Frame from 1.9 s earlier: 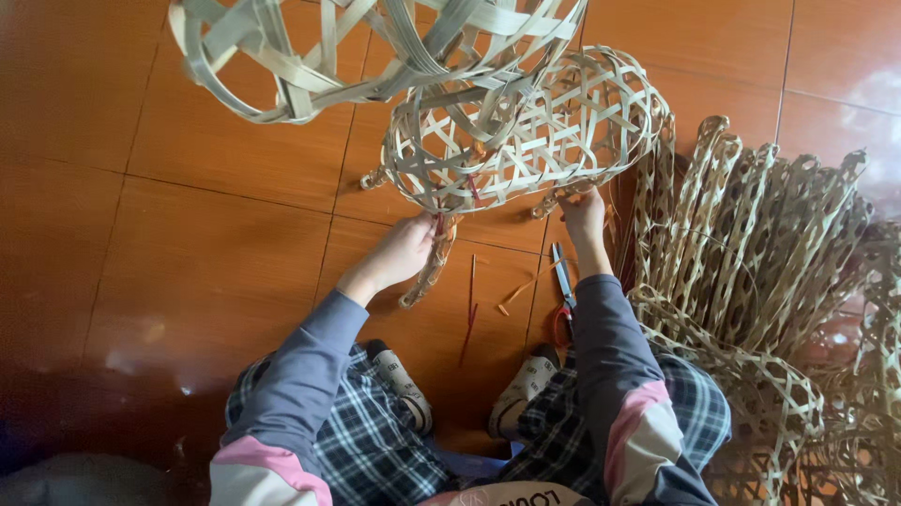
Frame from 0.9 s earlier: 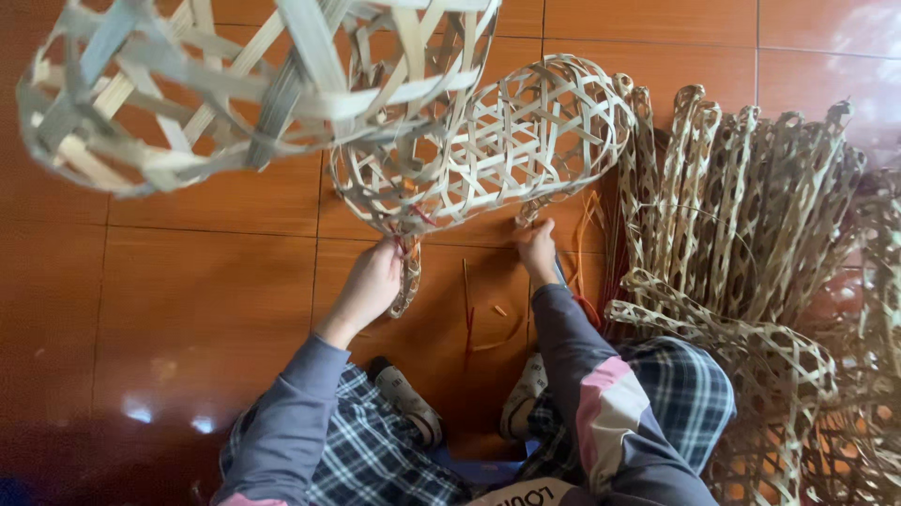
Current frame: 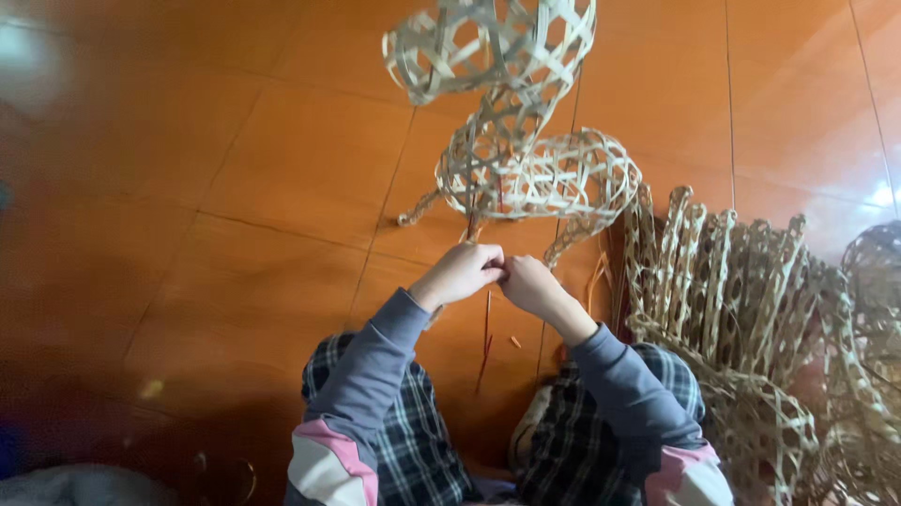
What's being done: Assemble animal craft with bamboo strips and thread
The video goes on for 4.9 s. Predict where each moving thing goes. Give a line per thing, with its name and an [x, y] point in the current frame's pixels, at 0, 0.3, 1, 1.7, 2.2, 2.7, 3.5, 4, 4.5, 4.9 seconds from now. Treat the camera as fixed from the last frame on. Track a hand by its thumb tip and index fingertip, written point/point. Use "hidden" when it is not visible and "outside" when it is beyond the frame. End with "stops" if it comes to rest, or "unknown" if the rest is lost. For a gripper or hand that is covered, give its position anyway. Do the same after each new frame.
woven bamboo horse frame: [524, 171] [524, 171] [524, 171] [524, 171] [531, 156] [534, 142] [539, 150] [536, 143] [522, 157] [528, 152]
thin orange tying strip: [504, 270] [495, 225] [526, 134] [506, 130] [533, 123] [521, 118] [505, 124] [527, 180] [490, 182] [429, 170]
left hand: [501, 273]/[502, 270] [485, 238]/[482, 240] [489, 150]/[498, 136] [458, 157]/[458, 160] [504, 154]/[502, 160] [516, 163]/[516, 159] [501, 178]/[502, 170] [500, 163]/[496, 158] [473, 164]/[467, 173] [507, 169]/[497, 186]
right hand: [502, 274]/[508, 281] [504, 253]/[503, 240] [522, 165]/[522, 167] [523, 170]/[521, 171] [538, 163]/[529, 171] [515, 164]/[517, 158] [511, 166]/[515, 164] [521, 157]/[506, 144] [530, 157]/[530, 162] [537, 152]/[537, 158]

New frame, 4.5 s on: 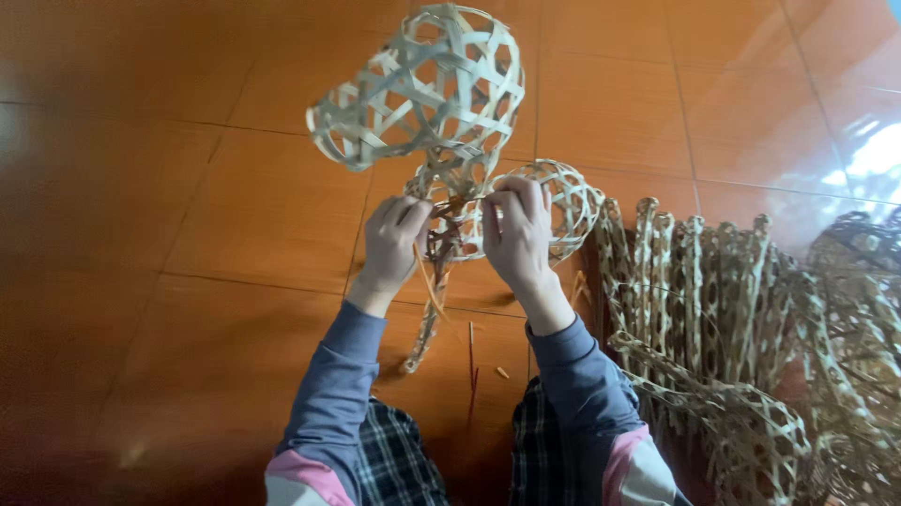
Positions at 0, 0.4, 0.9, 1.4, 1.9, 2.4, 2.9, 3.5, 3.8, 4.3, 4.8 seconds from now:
thin orange tying strip: [425, 274] [393, 279] [427, 284] [435, 255] [490, 196] [458, 209] [449, 197] [436, 209] [435, 209] [435, 204] [428, 211]
left hand: [433, 210]/[429, 219] [466, 216]/[458, 233] [458, 212]/[455, 220] [472, 216]/[464, 221] [457, 218]/[465, 210] [451, 211]/[458, 211] [439, 200]/[439, 198] [421, 204]/[426, 206] [428, 211]/[425, 214] [425, 220]/[416, 236] [429, 214]/[423, 224]
right hand: [489, 199]/[490, 205] [496, 194]/[496, 199] [475, 208]/[475, 204] [491, 215]/[487, 217] [454, 230]/[457, 223] [468, 212]/[460, 213] [457, 214]/[453, 208] [445, 217]/[439, 210] [442, 212]/[433, 207] [452, 198]/[458, 189] [416, 276]/[422, 277]

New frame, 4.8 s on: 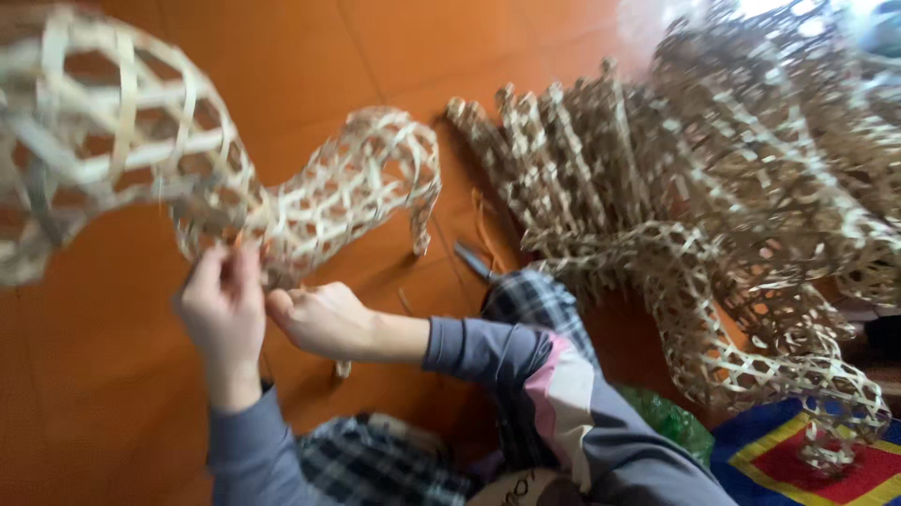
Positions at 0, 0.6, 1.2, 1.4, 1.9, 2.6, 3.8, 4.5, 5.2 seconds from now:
woven bamboo horse frame: [303, 218] [289, 210] [269, 227] [267, 231] [255, 236] [256, 239] [331, 197] [355, 207] [337, 192]
red-handled scissors: [479, 266] [482, 275] [428, 309] [421, 274] [330, 332] [330, 303] [429, 361] stops
thin orange tying strip: [246, 242] [240, 245] [250, 229] [248, 228] [243, 224] [225, 241] [296, 407] stops
left hand: [246, 248]/[246, 262] [224, 244]/[240, 263] [217, 255]/[240, 270] [217, 255]/[239, 269] [206, 266]/[229, 277] [186, 272]/[218, 276] [280, 268]/[252, 254] [284, 272]/[296, 278] [314, 301]/[294, 287]
right hand: [280, 312]/[288, 309] [500, 293]/[500, 281] [442, 295]/[425, 312] [438, 249]/[416, 266] [371, 357]/[353, 333] [354, 329]/[340, 305] [418, 256]/[419, 229] [414, 262]/[425, 248] [405, 227]/[410, 205]

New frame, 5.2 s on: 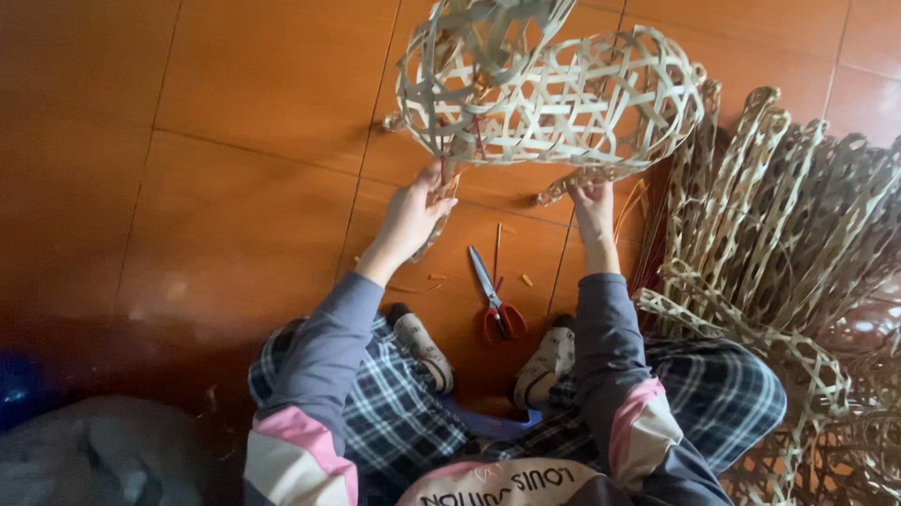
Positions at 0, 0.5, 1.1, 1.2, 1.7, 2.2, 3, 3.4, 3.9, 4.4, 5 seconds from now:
woven bamboo horse frame: [538, 101] [545, 94] [545, 91] [545, 92] [547, 107] [552, 105] [555, 95] [551, 93] [546, 105] [553, 80] [403, 68]
thin orange tying strip: [401, 288] [401, 288] [401, 288] [401, 288] [401, 288] [442, 278] [434, 290] [422, 286] [424, 265] [438, 251] [374, 231]
left hand: [456, 199]/[446, 174] [462, 181]/[451, 160] [445, 217]/[428, 209] [439, 215]/[427, 210] [439, 210]/[428, 203] [437, 214]/[431, 202] [423, 209]/[424, 194] [434, 208]/[432, 202] [421, 239]/[417, 243] [451, 231]/[452, 233] [455, 227]/[453, 227]
right hand: [562, 176]/[584, 157] [418, 227]/[443, 184] [444, 230]/[430, 215] [442, 225]/[427, 202] [424, 241]/[430, 205] [447, 280]/[447, 277] [450, 218]/[453, 216] [436, 212]/[443, 213] [438, 215]/[442, 224] [460, 239]/[456, 244] [456, 226]/[446, 210]

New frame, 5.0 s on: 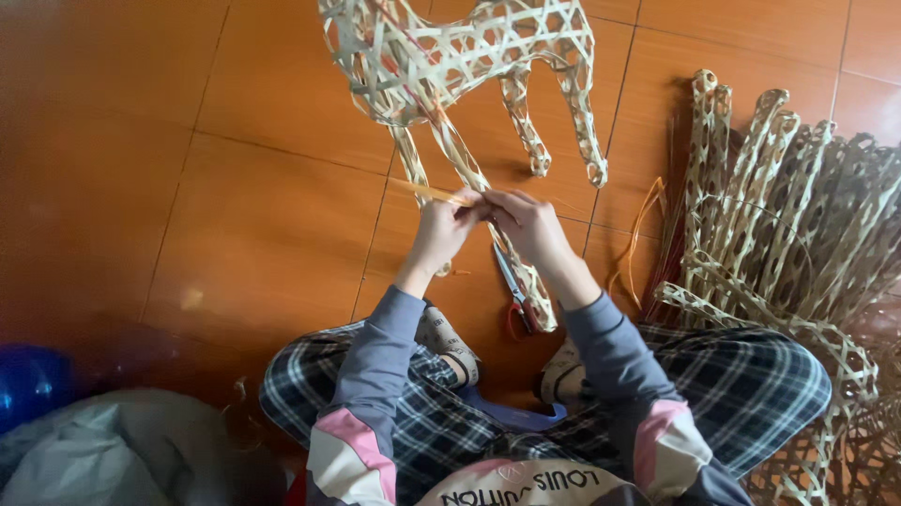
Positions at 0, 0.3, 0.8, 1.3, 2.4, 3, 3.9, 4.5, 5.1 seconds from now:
woven bamboo horse frame: [450, 59] [435, 137] [430, 162] [434, 161] [449, 166] [454, 162] [461, 158] [446, 154] [448, 156]
thin orange tying strip: [434, 194] [409, 187] [432, 223] [428, 239] [422, 211] [434, 203] [436, 226] [426, 206] [411, 205]
left hand: [493, 209]/[492, 208] [464, 202]/[463, 200] [450, 237]/[444, 233] [433, 226]/[430, 220] [441, 233]/[441, 233] [419, 234]/[421, 228] [434, 226]/[419, 216] [448, 245]/[448, 251] [416, 222]/[411, 225]
right hand: [494, 208]/[485, 192] [473, 201]/[464, 202] [451, 238]/[447, 231] [435, 220]/[425, 216] [441, 248]/[431, 235] [430, 235]/[429, 228] [439, 236]/[429, 232] [441, 219]/[440, 202] [535, 324]/[526, 290]

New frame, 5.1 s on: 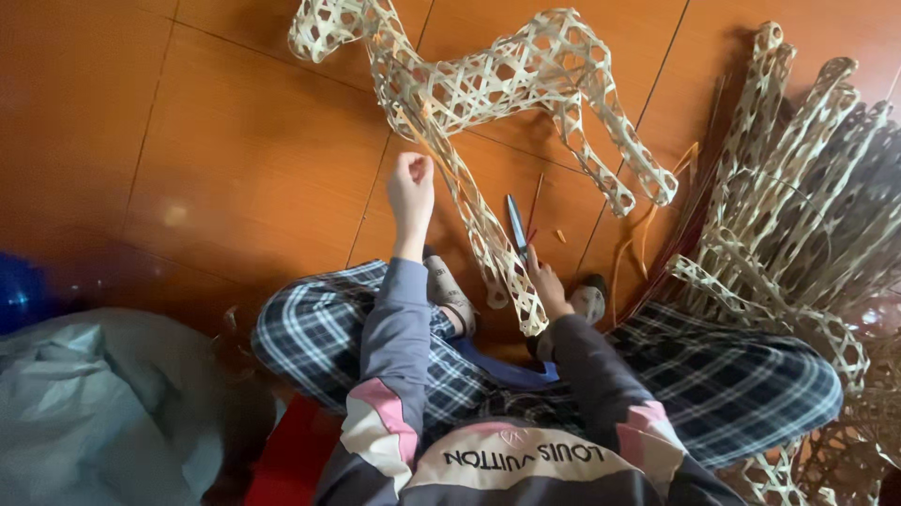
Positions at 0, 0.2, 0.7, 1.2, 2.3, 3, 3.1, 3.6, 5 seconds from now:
woven bamboo horse frame: [479, 87] [479, 87] [479, 87] [479, 87] outside [587, 104] [579, 95] [565, 87] [581, 99]
red-handled scissors: [522, 249] [521, 250] [525, 196] [530, 207] [539, 252] stops
thin orange tying strip: [424, 138] [423, 139] [434, 120] [513, 158] [530, 186] stops
left hand: [428, 158]/[422, 161] [434, 152]/[426, 159] [445, 137]/[439, 147] [521, 171]/[515, 178] [495, 138]/[471, 101] [476, 172]/[458, 156] [472, 169]/[455, 156] [471, 170]/[460, 161] [473, 187]/[460, 153]
right hand: [534, 277]/[530, 242] [520, 270]/[531, 245] [538, 223]/[542, 191] [514, 218]/[525, 201] [644, 139]/[663, 129] [596, 188]/[593, 184] [599, 215]/[598, 204] [754, 91]/[817, 26] [566, 204]/[593, 193]

